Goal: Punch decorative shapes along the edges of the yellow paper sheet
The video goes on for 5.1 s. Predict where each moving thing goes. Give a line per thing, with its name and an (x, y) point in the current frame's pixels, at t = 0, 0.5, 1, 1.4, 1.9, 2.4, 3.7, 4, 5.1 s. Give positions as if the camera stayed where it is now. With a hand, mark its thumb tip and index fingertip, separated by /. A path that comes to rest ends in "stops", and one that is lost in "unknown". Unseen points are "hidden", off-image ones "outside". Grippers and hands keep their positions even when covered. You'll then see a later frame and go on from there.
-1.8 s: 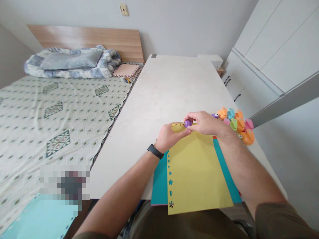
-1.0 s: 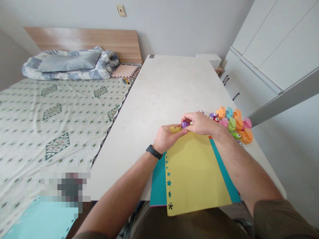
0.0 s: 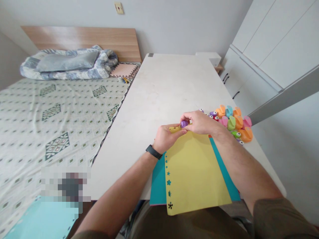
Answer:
small purple craft punch: (184, 123) (186, 122) (189, 115) (194, 111) (189, 117) (187, 119) (200, 111) stops
left hand: (187, 131)/(185, 127) (186, 129)/(185, 127) (183, 128)/(182, 130) (184, 131)/(184, 133) (186, 133)/(186, 133) (186, 135)/(189, 132) (188, 136)/(190, 135) (187, 136)/(190, 135) (185, 133)/(186, 134)
right hand: (187, 128)/(181, 126) (188, 127)/(182, 124) (190, 121)/(186, 116) (194, 110)/(192, 113) (188, 114)/(188, 118) (185, 115)/(185, 121) (201, 109)/(202, 106) (199, 111)/(199, 109) (213, 100)/(214, 100)

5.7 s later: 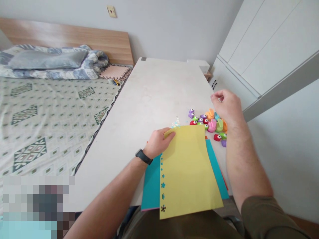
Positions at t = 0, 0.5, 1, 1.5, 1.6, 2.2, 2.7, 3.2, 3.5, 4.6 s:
yellow paper sheet: (187, 170) (186, 173) (185, 173) (185, 174) (185, 173) (186, 173) (184, 169) (184, 165) (184, 164) (182, 164)
orange craft punch: (232, 135) (232, 135) (232, 135) (231, 138) (232, 137) (197, 118) (171, 116) (180, 115) (180, 116) (177, 121)
left hand: (175, 133)/(174, 138) (175, 134)/(173, 139) (174, 135)/(172, 140) (174, 136)/(173, 141) (174, 136)/(173, 141) (175, 136)/(174, 135) (174, 133)/(175, 134) (173, 130)/(174, 129) stops
right hand: (213, 96)/(213, 96) (221, 108)/(222, 109) (232, 123)/(234, 125) (230, 130)/(234, 133) (233, 129)/(237, 133) (202, 102)/(197, 106) (175, 105)/(176, 108) (182, 108)/(179, 110) (182, 108)/(178, 110) (177, 119)/(176, 115)

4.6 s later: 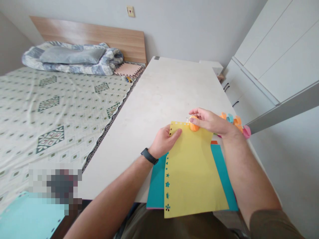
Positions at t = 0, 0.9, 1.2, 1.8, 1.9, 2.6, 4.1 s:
right hand: (190, 120)/(188, 116) (196, 126)/(191, 120) stops

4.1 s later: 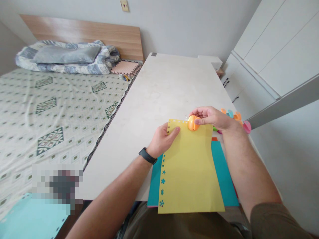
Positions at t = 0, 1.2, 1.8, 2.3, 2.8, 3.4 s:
orange craft punch: (193, 123) (192, 121) (195, 112) (190, 110) (189, 110) (191, 108)
left hand: (181, 128)/(182, 128) (182, 129)/(183, 127) (182, 129)/(183, 129) (183, 130)/(183, 130) (183, 132)/(182, 132) (184, 135)/(181, 138)
right hand: (194, 122)/(190, 117) (192, 122)/(190, 118) (197, 108)/(194, 108) (192, 105)/(191, 106) (187, 108)/(189, 104) (189, 105)/(191, 103)

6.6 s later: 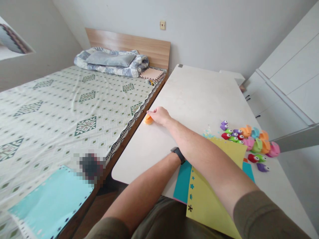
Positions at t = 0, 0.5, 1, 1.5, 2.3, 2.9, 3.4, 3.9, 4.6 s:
pink craft punch: (273, 149) (273, 149) (273, 149) (273, 149) (294, 144) (269, 134) (244, 129) (238, 133) (235, 136)
right hand: (147, 111)/(153, 116) (151, 111)/(154, 114) (182, 110)/(184, 108) (273, 134)/(275, 134) (303, 140)/(306, 142) (269, 133)/(265, 127) (242, 130)/(237, 124) (234, 133)/(230, 128) (230, 136)/(227, 131)

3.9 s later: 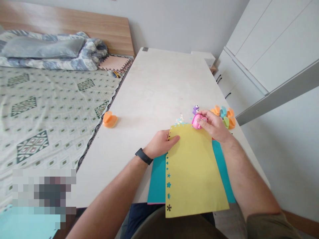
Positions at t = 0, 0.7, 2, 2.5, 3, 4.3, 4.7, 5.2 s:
pink craft punch: (198, 121) (198, 123) (198, 129) (197, 128) (196, 125) (197, 128) stops
right hand: (198, 120)/(196, 115) (197, 123)/(195, 118) (196, 124)/(195, 122) (196, 124)/(194, 123) (196, 121)/(194, 121) (196, 123)/(195, 122) stops

